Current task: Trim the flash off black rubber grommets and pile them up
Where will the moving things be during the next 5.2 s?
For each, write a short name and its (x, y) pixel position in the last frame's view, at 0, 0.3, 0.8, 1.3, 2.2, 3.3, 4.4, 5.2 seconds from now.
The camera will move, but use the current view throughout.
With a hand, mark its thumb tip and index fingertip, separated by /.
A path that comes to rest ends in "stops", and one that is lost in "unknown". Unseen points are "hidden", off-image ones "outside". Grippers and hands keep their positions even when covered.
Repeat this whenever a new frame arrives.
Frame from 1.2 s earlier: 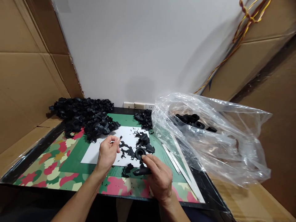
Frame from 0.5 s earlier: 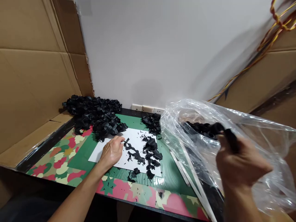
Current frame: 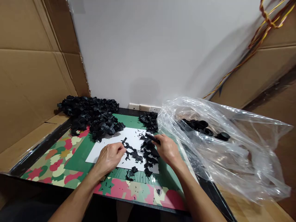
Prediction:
black rubber grommet: (148, 144) (147, 142) (134, 148) (129, 151) (124, 144) (123, 145) (125, 146) (136, 149)
black-handled trimming knife: (152, 138) (152, 137) (149, 151) (141, 153) (128, 142) (124, 153) (143, 147) (143, 134)
left hand: (124, 148)/(124, 154) (133, 168)/(136, 172) (139, 152)/(136, 149) (139, 153)/(131, 157) (126, 144)/(123, 152) (127, 150)/(123, 154) (125, 143)/(123, 148) (139, 148)/(136, 148)
right hand: (154, 141)/(151, 141) (151, 141)/(151, 139) (139, 152)/(138, 152) (140, 152)/(135, 154) (130, 145)/(129, 143) (134, 149)/(132, 151) (136, 148)/(134, 144) (140, 137)/(140, 140)

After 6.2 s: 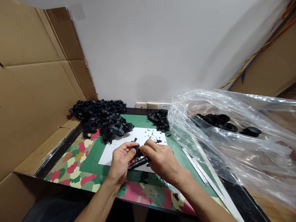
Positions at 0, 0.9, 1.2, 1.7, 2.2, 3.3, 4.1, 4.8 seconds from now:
black rubber grommet: (137, 151) (139, 152) (140, 154) (139, 157) (132, 150) (135, 153) (148, 152) (134, 148)
black-handled trimming knife: (139, 163) (150, 162) (142, 167) (165, 132) (160, 147) (153, 153) (154, 130) (160, 138)
left hand: (139, 148)/(137, 145) (138, 147)/(135, 147) (141, 149)/(138, 149) (139, 152)/(135, 151) (132, 145)/(133, 143) (135, 145)/(135, 149) (153, 156)/(149, 154) (134, 144)/(133, 144)
right hand: (148, 149)/(142, 152) (154, 152)/(144, 150) (147, 151)/(141, 152) (164, 136)/(162, 138) (156, 147)/(152, 146) (142, 153)/(141, 146) (150, 132)/(150, 136) (155, 139)/(153, 141)

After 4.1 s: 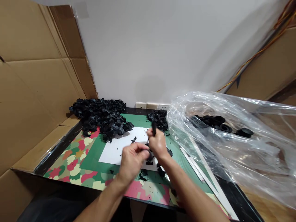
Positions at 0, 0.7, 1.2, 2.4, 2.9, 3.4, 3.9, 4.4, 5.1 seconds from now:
black rubber grommet: (148, 150) (135, 146) (138, 149) (139, 151) (134, 150) (136, 150) (138, 152) (137, 154) (134, 153)
black-handled trimming knife: (154, 129) (160, 137) (141, 159) (141, 165) (168, 134) (155, 151) (151, 154) (155, 154) (158, 150)
left hand: (153, 153)/(150, 151) (135, 142)/(134, 142) (139, 143)/(137, 144) (141, 146)/(139, 145) (136, 145)/(135, 146) (136, 144)/(135, 145) (143, 158)/(141, 146) (140, 156)/(138, 147) (137, 155)/(137, 148)
right hand: (150, 131)/(150, 134) (155, 138)/(153, 139) (145, 149)/(141, 151) (146, 151)/(141, 154) (166, 136)/(164, 140) (145, 151)/(142, 153) (144, 155)/(145, 162) (142, 155)/(142, 161) (146, 151)/(144, 151)

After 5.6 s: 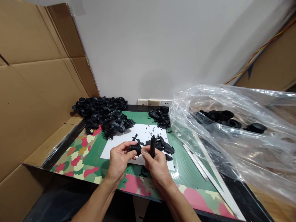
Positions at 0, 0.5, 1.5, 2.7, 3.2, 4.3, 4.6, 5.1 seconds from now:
black-handled trimming knife: (153, 147) (155, 147) (149, 148) (153, 148) (153, 148) (153, 149) (153, 149) (165, 141)
left hand: (138, 151)/(136, 143) (139, 152)/(137, 142) (133, 142)/(136, 150) (136, 151)/(133, 143) (137, 150)/(133, 146) (135, 149)/(133, 146) stops
right hand: (141, 149)/(141, 153) (141, 147)/(144, 151) (136, 150)/(137, 147) (140, 149)/(141, 152) (140, 151)/(142, 155) (140, 150)/(142, 155) (140, 150)/(142, 155) (154, 142)/(151, 144)

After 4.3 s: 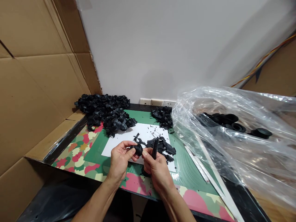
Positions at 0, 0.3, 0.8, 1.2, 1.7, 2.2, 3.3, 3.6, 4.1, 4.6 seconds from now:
black rubber grommet: (138, 149) (138, 150) (137, 147) (138, 148) (139, 150) (139, 150) (140, 154) (142, 157) (138, 150) (139, 149)
black-handled trimming knife: (155, 149) (155, 149) (168, 141) (172, 141) (169, 149) (166, 150) (173, 148) (173, 150) (160, 142) (156, 142)
left hand: (137, 148)/(135, 144) (138, 148)/(136, 144) (137, 146)/(136, 144) (137, 146)/(136, 144) (139, 148)/(138, 146) (139, 148)/(138, 146) (140, 154)/(142, 146) (142, 157)/(145, 153) (140, 151)/(141, 144) (139, 147)/(137, 144)
right hand: (142, 149)/(143, 154) (142, 149)/(144, 154) (157, 141)/(153, 143) (161, 139)/(157, 144) (151, 146)/(148, 144) (149, 148)/(147, 147) (159, 145)/(156, 144) (157, 147)/(154, 144) (148, 146)/(148, 150) (143, 149)/(143, 153)

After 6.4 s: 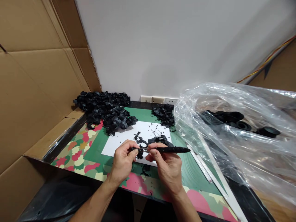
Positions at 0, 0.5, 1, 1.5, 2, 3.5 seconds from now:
black-handled trimming knife: (169, 150) (169, 148) (185, 155) (176, 152) (173, 153) (162, 175)
left hand: (137, 150)/(139, 150) (137, 150)/(140, 150) (139, 152)/(139, 152) (138, 152)/(140, 151) (139, 155)/(141, 149) (144, 158)/(145, 155)
right hand: (151, 147)/(149, 147) (151, 147)/(149, 148) (163, 144)/(160, 145) (157, 148)/(154, 147) (155, 150)/(153, 150) (147, 158)/(143, 158)

